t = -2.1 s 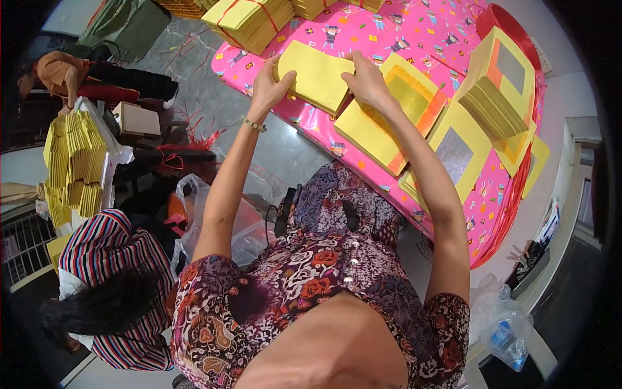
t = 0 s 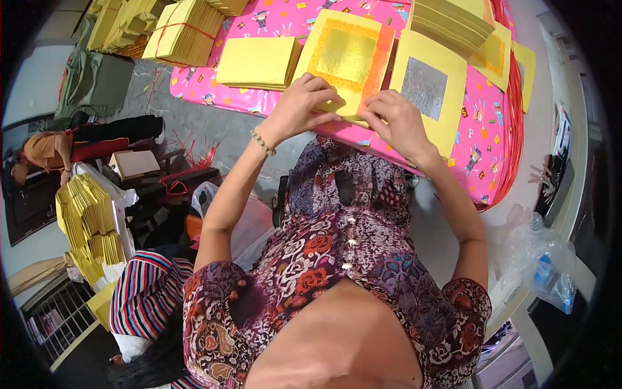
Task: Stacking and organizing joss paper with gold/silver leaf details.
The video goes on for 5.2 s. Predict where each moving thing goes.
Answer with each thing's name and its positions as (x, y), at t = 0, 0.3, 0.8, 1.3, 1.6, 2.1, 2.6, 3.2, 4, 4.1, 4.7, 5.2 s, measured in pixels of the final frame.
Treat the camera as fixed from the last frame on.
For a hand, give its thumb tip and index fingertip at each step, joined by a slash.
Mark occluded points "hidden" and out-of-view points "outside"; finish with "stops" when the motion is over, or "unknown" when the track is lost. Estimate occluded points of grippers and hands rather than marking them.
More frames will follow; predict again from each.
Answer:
batch of gold-leaf yellow joss paper: (344, 64) (344, 63) (346, 63) (347, 61) (346, 61) (345, 61) (345, 60) (346, 56) (348, 48) stops
left hand: (333, 118)/(339, 101) (334, 117)/(338, 100) (337, 117)/(340, 98) (339, 111)/(337, 101) (339, 114)/(334, 98) (338, 119)/(335, 91) (337, 120)/(335, 91) (339, 99)/(335, 88) unknown
right hand: (365, 115)/(372, 111) (366, 109)/(370, 109) (368, 107)/(370, 109) (368, 111)/(371, 110) (363, 113)/(370, 106) (363, 106)/(370, 100) (364, 104)/(371, 100) (363, 105)/(369, 95) (378, 34)/(387, 25) (373, 30)/(381, 19) (341, 27)/(348, 21) (339, 27)/(346, 20)

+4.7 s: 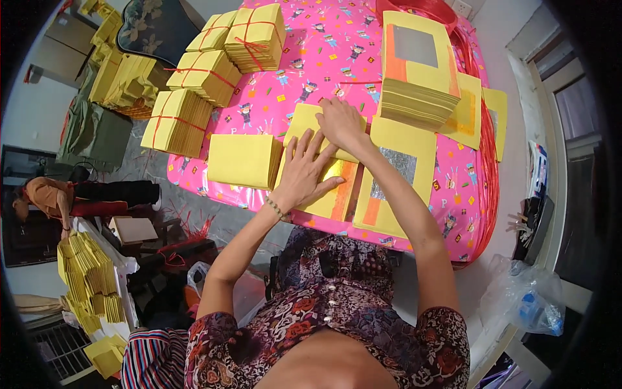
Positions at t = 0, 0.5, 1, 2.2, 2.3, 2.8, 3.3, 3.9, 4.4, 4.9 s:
batch of gold-leaf yellow joss paper: (325, 132) (324, 133) (325, 132) (325, 132) (324, 132) (324, 133) (325, 131) (325, 129) (326, 126) (320, 120)
left hand: (342, 179)/(336, 142) (342, 180)/(336, 141) (343, 192)/(341, 150) (342, 193)/(342, 152) (341, 193)/(342, 151) (334, 188)/(323, 142) (332, 184)/(326, 143) (331, 178)/(323, 140) (314, 149)/(299, 122) (304, 119)/(284, 102)
right hand: (319, 115)/(325, 106) (317, 115)/(323, 106) (315, 116)/(322, 106) (335, 168)/(345, 137) (331, 185)/(344, 148) (326, 198)/(345, 149) (323, 199)/(334, 151) (325, 193)/(335, 149) (339, 152)/(339, 141) (338, 149)/(338, 135)

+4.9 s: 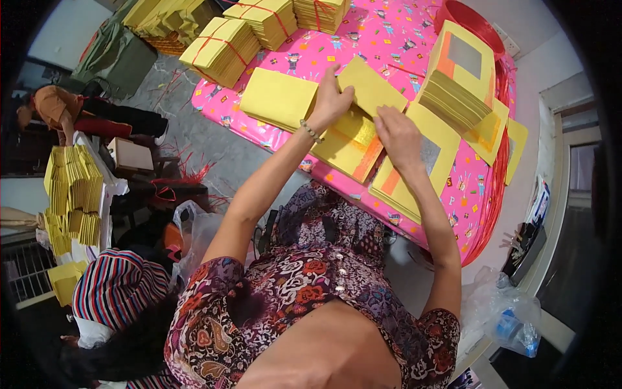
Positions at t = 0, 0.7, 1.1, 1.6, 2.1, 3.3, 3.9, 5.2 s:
batch of gold-leaf yellow joss paper: (371, 88) (283, 89) (290, 99) (287, 100) (287, 101) (286, 96) stops
batch of gold-leaf yellow joss paper: (352, 133) (352, 133) (352, 133) (352, 133) (352, 133) (362, 126) (363, 125) (374, 100)
left hand: (352, 85)/(336, 64) (263, 91)/(253, 77) (272, 102)/(258, 87) (272, 103)/(258, 88) (270, 109)/(283, 98) (342, 170)/(350, 151) (344, 169)/(350, 155) (367, 145)/(384, 119)
right hand: (376, 122)/(380, 109) (312, 84)/(319, 68) (315, 97)/(320, 80) (312, 99)/(317, 84) (310, 101)/(313, 86) (365, 177)/(371, 172) (368, 168)/(372, 172) (397, 108)/(403, 103)

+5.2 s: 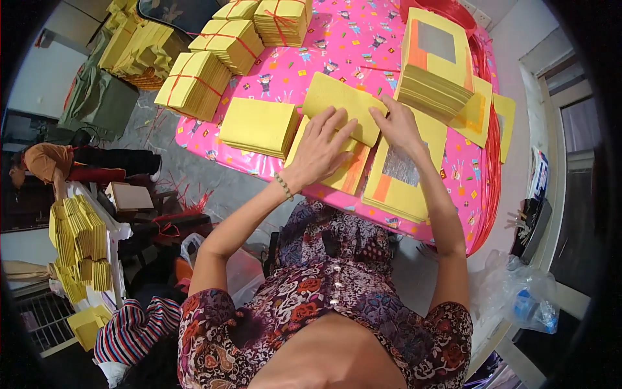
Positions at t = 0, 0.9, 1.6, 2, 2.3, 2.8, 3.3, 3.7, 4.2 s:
left hand: (348, 154)/(358, 125) (359, 156)/(359, 123) (354, 163)/(353, 123) (355, 166)/(356, 125) (353, 168)/(352, 126) (352, 170)/(351, 128) (352, 173)/(353, 127) (346, 168)/(345, 124) (341, 161)/(339, 123)
right hand: (371, 109)/(378, 102) (336, 94)/(345, 90) (335, 94)/(342, 87) (335, 94)/(342, 88) (333, 95)/(340, 87) (334, 96)/(340, 86) (350, 168)/(359, 132) (346, 172)/(359, 134) (341, 170)/(350, 131)

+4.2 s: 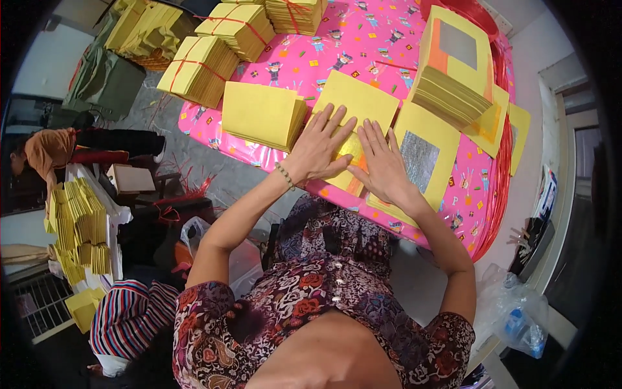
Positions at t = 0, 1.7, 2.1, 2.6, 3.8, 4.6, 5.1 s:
batch of gold-leaf yellow joss paper: (356, 103) (357, 100) (360, 97) (331, 86) (271, 111) (273, 113) (266, 109)
left hand: (351, 157)/(352, 118) (348, 135)/(345, 105) (352, 105)/(325, 95) (319, 102)/(302, 82) (263, 119)/(238, 113) (263, 120)/(237, 109) (265, 123)/(249, 106)
right hand: (350, 166)/(362, 127) (358, 130)/(364, 122) (363, 121)/(366, 115) (364, 85)/(377, 64) (292, 99)/(297, 87) (295, 101)/(298, 87) (376, 305)/(366, 311)

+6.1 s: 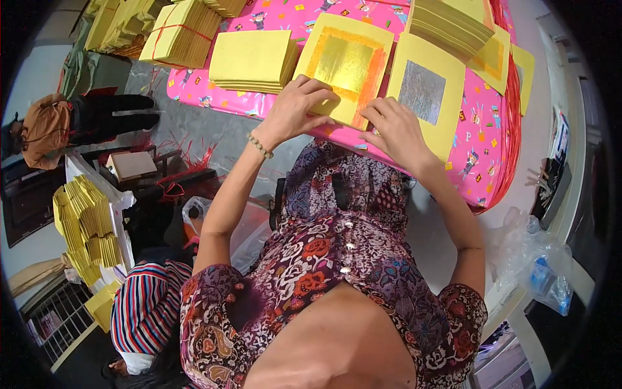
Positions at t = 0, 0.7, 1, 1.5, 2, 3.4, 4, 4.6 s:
batch of gold-leaf yellow joss paper: (343, 69) (343, 67) (343, 66) (343, 65) (343, 64) (348, 51) (347, 42) (347, 46)
left hand: (326, 119)/(334, 98) (331, 119)/(334, 98) (332, 117)/(334, 104) (331, 115)/(335, 106) (330, 115)/(336, 105) (337, 84)/(341, 71) (367, 89)/(370, 53) (368, 90)/(368, 53)
right hand: (365, 132)/(366, 115) (366, 116)/(369, 114) (368, 111)/(369, 112) (368, 111)/(368, 113) (367, 112)/(369, 111) (361, 91)/(364, 85) (370, 41)/(385, 45) (340, 28)/(351, 20)

